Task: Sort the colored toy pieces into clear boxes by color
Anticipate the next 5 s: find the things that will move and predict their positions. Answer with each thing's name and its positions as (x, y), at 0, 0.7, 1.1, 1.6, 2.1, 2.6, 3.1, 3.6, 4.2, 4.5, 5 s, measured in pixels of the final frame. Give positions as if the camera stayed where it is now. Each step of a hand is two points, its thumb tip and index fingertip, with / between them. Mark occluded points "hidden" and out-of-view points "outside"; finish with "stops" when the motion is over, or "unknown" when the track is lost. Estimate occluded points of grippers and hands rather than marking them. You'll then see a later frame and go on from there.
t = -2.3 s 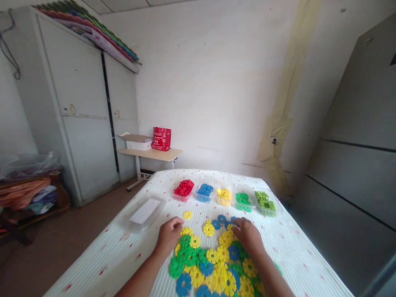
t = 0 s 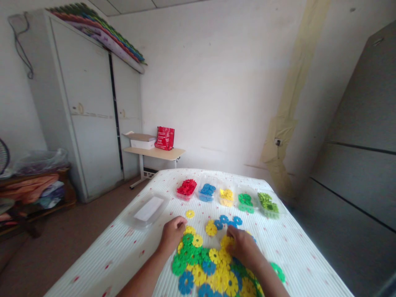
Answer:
green flower disc: hidden (239, 245) (239, 245) (239, 245) (239, 245) (239, 245) (239, 245) (240, 245) (240, 244) (240, 247) (243, 236)
right hand: (235, 248)/(228, 240) (236, 195)/(237, 192) (243, 220)/(242, 214) (239, 220)/(236, 215) (228, 223)/(228, 220) (233, 210)/(230, 209) (252, 257)/(248, 249) (249, 251)/(240, 238) (246, 252)/(238, 241) (245, 256)/(235, 244) (245, 240)/(244, 238)

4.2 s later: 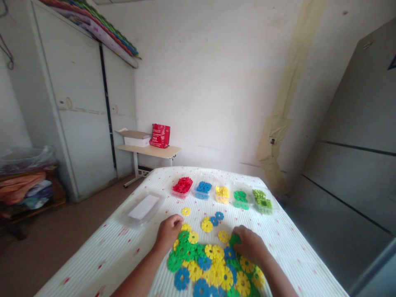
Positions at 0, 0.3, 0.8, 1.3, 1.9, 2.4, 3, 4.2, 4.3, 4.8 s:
green flower disc: (235, 239) (234, 242) (238, 232) hidden hidden hidden hidden hidden hidden hidden
bunch of yellow flower discs: hidden hidden (223, 236) (223, 236) (223, 236) (223, 236) (223, 236) (223, 236) (223, 235) (212, 224)
left hand: (180, 223)/(184, 223) (180, 223)/(184, 223) (180, 223)/(183, 223) (179, 223)/(183, 223) (191, 220)/(196, 219) (213, 219)/(214, 217) (221, 220)/(225, 218) (171, 225)/(175, 226) stops
right hand: (240, 246)/(232, 237) (239, 251)/(230, 239) (239, 236)/(238, 234) (253, 204)/(254, 200) (269, 229)/(267, 231) (269, 229)/(267, 232) (269, 229)/(267, 232) (228, 234)/(226, 230) (226, 238)/(225, 234) (215, 229)/(209, 219)

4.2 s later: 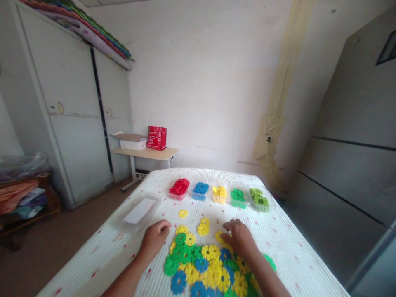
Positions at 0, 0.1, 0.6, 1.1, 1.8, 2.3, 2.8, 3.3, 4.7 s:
bunch of yellow flower discs: (220, 236) (220, 235) (209, 225) (204, 228) hidden hidden hidden hidden hidden
right hand: (225, 235)/(223, 231) (224, 238)/(222, 235) (213, 230)/(207, 221) (209, 235)/(205, 230) (214, 219)/(211, 217) (204, 221)/(201, 217) (186, 219)/(184, 211) (190, 221)/(192, 217) (266, 232)/(264, 234)

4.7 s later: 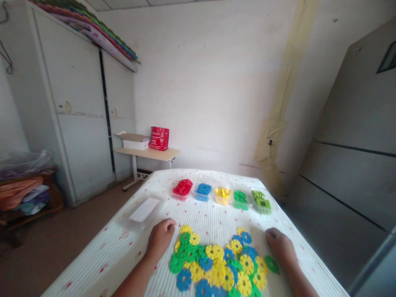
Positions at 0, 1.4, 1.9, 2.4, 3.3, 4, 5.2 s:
blue flower disc: (246, 237) (242, 233) (247, 239) (230, 225) (201, 184) hidden hidden
pile of mixed-color flower discs: (215, 265) (215, 265) (215, 265) (215, 265) (215, 265) (208, 260) (204, 238)
left hand: (171, 226)/(177, 227) (237, 233)/(240, 227) (244, 241)/(248, 235) (228, 228)/(228, 222) (204, 183)/(202, 183) outside/(207, 251) (176, 227)/(180, 226)
right hand: (268, 233)/(266, 236) (268, 234)/(265, 236) (268, 234)/(265, 236) (257, 230)/(255, 234) (243, 224)/(241, 223) outside/(222, 257) (224, 241)/(224, 230)

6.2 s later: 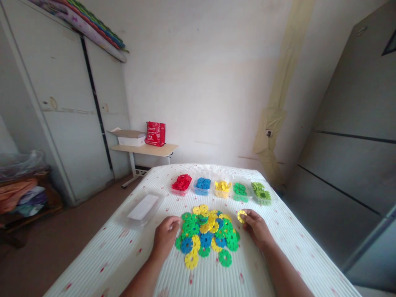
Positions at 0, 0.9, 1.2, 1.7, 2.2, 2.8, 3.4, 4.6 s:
left hand: (178, 222)/(181, 221) (178, 222)/(181, 221) (178, 222)/(182, 222) (178, 222)/(182, 221) (178, 222)/(181, 221) (178, 222)/(181, 221) (178, 222)/(182, 222) (199, 210)/(203, 210)
right hand: (242, 215)/(243, 215) (224, 225)/(221, 218) (226, 221)/(225, 218) (229, 215)/(231, 215) (227, 221)/(227, 218) (231, 215)/(234, 215) (233, 186)/(234, 185) (241, 217)/(239, 218)

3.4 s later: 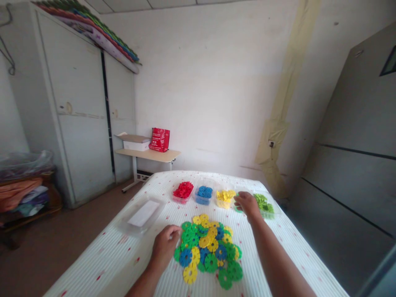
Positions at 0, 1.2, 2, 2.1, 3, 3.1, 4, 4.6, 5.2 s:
yellow flower disc: (197, 219) (202, 219) (204, 219) (208, 217) hidden hidden hidden hidden hidden
green flower disc: hidden hidden hidden hidden hidden hidden (232, 245) (238, 238) hidden
left hand: (178, 231)/(182, 232) (200, 220)/(204, 220) (204, 215)/(203, 216) (210, 212)/(207, 213) (177, 225)/(181, 224) stops
right hand: (235, 197)/(236, 195) (243, 230)/(241, 232) (243, 230)/(240, 232) (243, 229)/(240, 232) (230, 226)/(227, 223) (224, 226)/(222, 223) (241, 256)/(229, 243) (242, 241)/(244, 239) (251, 227)/(248, 228)

